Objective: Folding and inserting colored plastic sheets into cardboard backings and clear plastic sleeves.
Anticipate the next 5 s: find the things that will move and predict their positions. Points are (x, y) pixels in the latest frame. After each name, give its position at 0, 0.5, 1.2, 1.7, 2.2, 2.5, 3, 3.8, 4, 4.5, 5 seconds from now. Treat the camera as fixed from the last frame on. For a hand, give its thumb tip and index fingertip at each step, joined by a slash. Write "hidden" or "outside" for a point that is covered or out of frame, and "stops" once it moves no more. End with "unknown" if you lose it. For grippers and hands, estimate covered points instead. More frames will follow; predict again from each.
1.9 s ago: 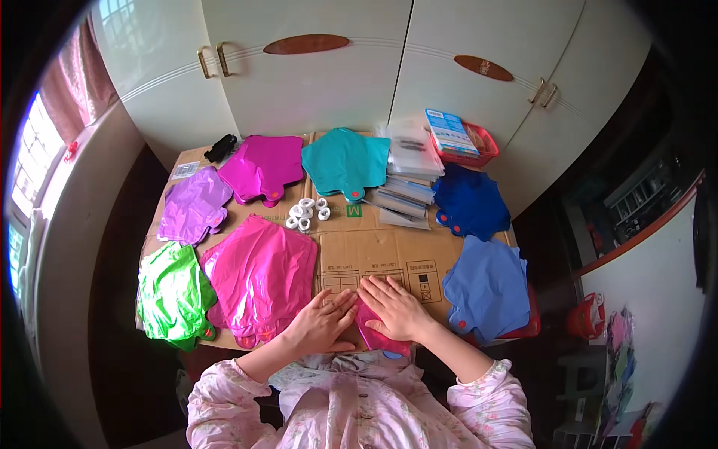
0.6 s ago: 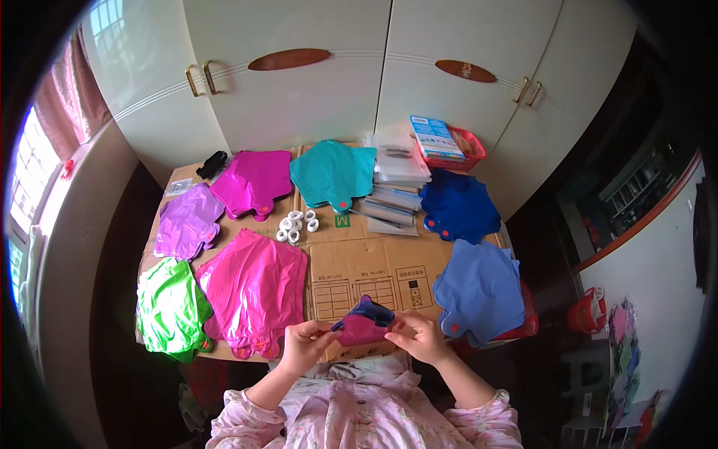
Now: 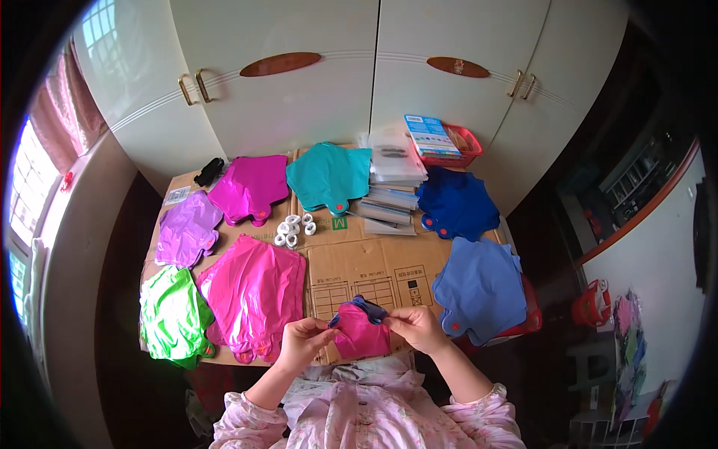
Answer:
folded pink foil balloon: (361, 330) (360, 327) (372, 321) (371, 319) (374, 327) (375, 331) (372, 334) stops
left hand: (335, 330)/(335, 329) (335, 329)/(335, 328) (351, 313)/(350, 313) (347, 311)/(344, 305) (347, 326)/(348, 321) (350, 337)/(350, 331) (350, 343)/(350, 337) (350, 343)/(349, 338) (349, 344)/(349, 338) (348, 345)/(349, 337) (343, 345)/(346, 337)
right hand: (385, 322)/(377, 318) (378, 325)/(383, 318) (386, 302)/(385, 303) (384, 301)/(383, 295) (389, 303)/(383, 299) (383, 304)/(378, 295) (379, 319)/(374, 309) (382, 315)/(380, 303) (382, 315)/(381, 301) (378, 324)/(372, 307) (368, 359)/(365, 313)

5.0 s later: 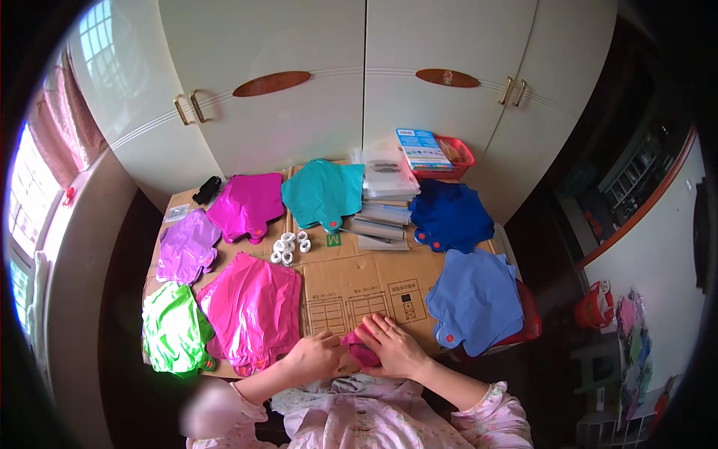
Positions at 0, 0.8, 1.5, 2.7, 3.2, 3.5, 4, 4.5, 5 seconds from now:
folded pink foil balloon: (362, 349) (375, 367) (344, 320) (355, 318) stops
cardboard backing with blue label: (383, 244) (375, 264) (350, 306) (352, 309) (351, 309) (352, 309) (352, 309) (350, 308) (347, 312)
left hand: (339, 359)/(342, 350) (352, 290)/(354, 289) (339, 367)/(335, 342) (357, 378)/(360, 341) (355, 379)/(361, 341) (355, 379)/(362, 341) (354, 381)/(363, 341) (356, 378)/(363, 342) (373, 374)/(369, 339)
right hand: (363, 371)/(360, 327) (382, 372)/(373, 356) (342, 321)/(339, 302) (359, 309)/(343, 293) (367, 329)/(344, 303) (372, 342)/(348, 326) (366, 339)/(345, 320) (368, 330)/(354, 300) (296, 263)/(296, 258)

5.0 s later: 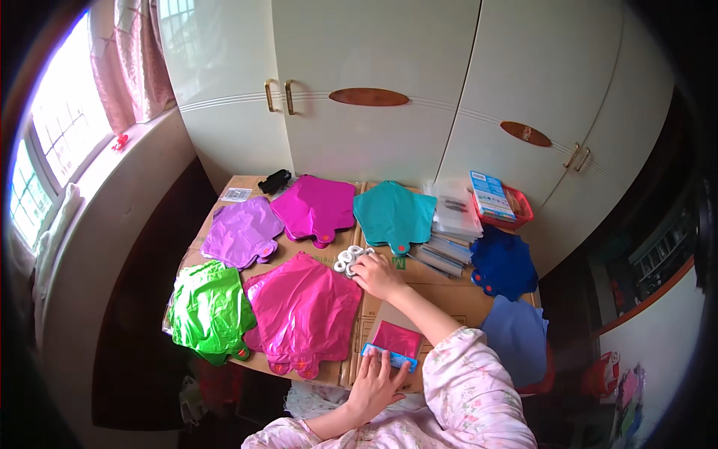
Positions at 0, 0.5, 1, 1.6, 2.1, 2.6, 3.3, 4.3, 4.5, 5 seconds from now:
white ribbon coil: (351, 269) (393, 312) (395, 313) (401, 330) hidden hidden hidden hidden hidden hidden
right hand: (355, 276)/(356, 271) (400, 317)/(400, 312) (391, 327)/(396, 304) (395, 337)/(395, 331) (394, 333)/(391, 340) (394, 339)/(395, 343) (379, 321)/(373, 308) (456, 224)/(454, 212) (457, 235)/(453, 228) (458, 230)/(460, 230)

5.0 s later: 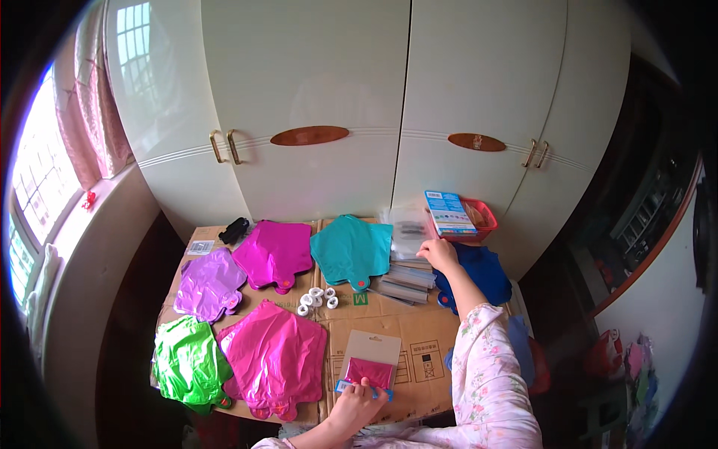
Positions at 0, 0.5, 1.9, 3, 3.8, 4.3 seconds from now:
folded pink foil balloon: (368, 374) (364, 365) (375, 383) (376, 372) (385, 364) (379, 356)
cardboard backing with blue label: (369, 364) (368, 356) (378, 375) (377, 368) (389, 357) (381, 345)
clear plastic sleeve: (412, 232) (422, 338) (407, 360) (389, 355) (390, 357) (383, 340)
left hand: (371, 401)/(377, 388) (366, 394)/(371, 379) (368, 410)/(378, 401) (367, 396)/(380, 390) (373, 392)/(389, 378) (371, 390)/(388, 375)
right hand: (421, 254)/(423, 253) (402, 356)/(405, 345) (393, 347)/(398, 350) (383, 354)/(386, 355) (413, 364)/(402, 352) (395, 381)/(387, 369)

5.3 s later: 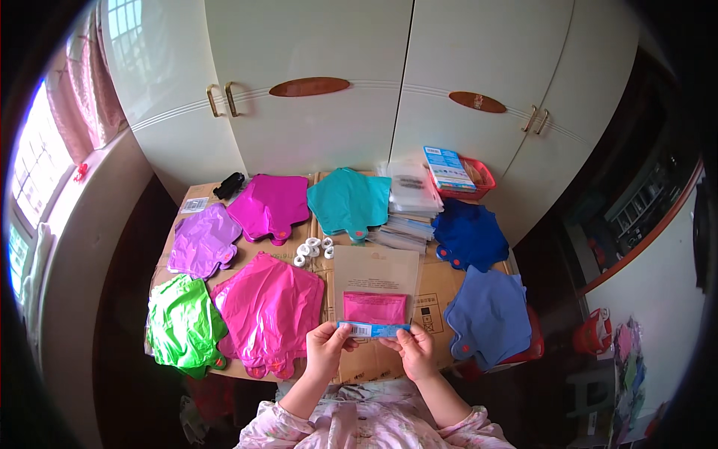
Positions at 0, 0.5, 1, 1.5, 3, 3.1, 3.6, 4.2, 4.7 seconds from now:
clear plastic sleeve: (377, 288) (378, 283) (369, 289) (372, 302) stops
thin clear straw: hidden hidden hidden hidden (398, 235) (403, 233) (391, 357) (396, 332) (396, 319)
left hand: (346, 324)/(352, 328) (351, 331)/(353, 329) (357, 333)/(352, 330) (356, 338)/(344, 323) (366, 342)/(369, 334) (370, 341)/(370, 332) (370, 347)/(370, 334) stops
right hand: (401, 330)/(391, 325) (397, 327)/(392, 327) (392, 329)/(392, 327) (393, 334)/(391, 328) (421, 250)/(422, 251) (421, 249)/(425, 249) (404, 373)/(404, 368) (396, 350)/(398, 346) (400, 360)/(397, 344)

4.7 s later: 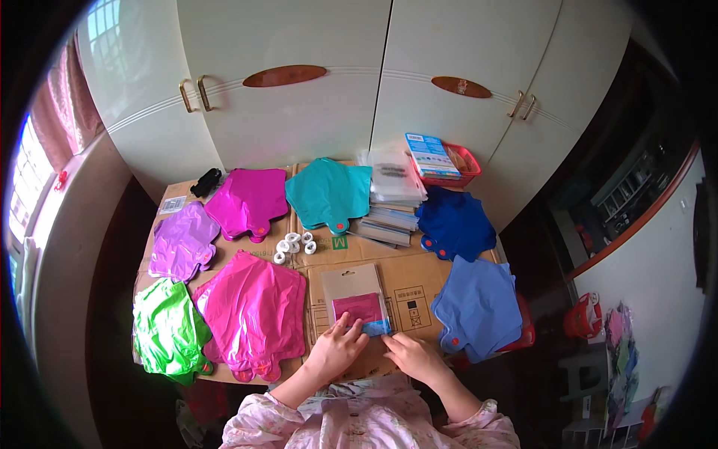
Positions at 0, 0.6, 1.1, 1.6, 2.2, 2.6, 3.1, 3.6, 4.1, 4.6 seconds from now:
folded pink foil balloon: (358, 309) (357, 309) (356, 309) (355, 310) (354, 311) (354, 310) (356, 311) (355, 307) (370, 318) (544, 298)
cardboard backing with blue label: (356, 300) (353, 301) (354, 301) (353, 302) (352, 303) (352, 304) (354, 303) (354, 299) (370, 305) (547, 289)
clear plastic sleeve: (356, 299) (353, 300) (354, 299) (353, 301) (352, 302) (352, 302) (354, 302) (354, 298) (370, 304) (547, 288)
thin clear straw: (383, 314) (378, 295) (377, 293) (377, 294) (375, 295) (375, 295) (377, 296) (378, 294) (402, 300) (562, 303)
left hand: (356, 346)/(359, 336) (352, 349)/(358, 339) (368, 353)/(369, 346) (382, 345)/(381, 341) (352, 353)/(350, 347) (317, 362)/(317, 344) (336, 338)/(330, 337) (338, 332)/(321, 324) (344, 337)/(341, 330) (371, 334)/(383, 335)
right hand: (389, 356)/(385, 340) (385, 334)/(380, 321) (390, 330)/(380, 323) (396, 330)/(380, 322) (388, 342)/(380, 325) (381, 343)/(381, 328) (380, 333)/(383, 323) (377, 328)/(386, 298) (393, 338)/(388, 333) (543, 326)/(538, 327)

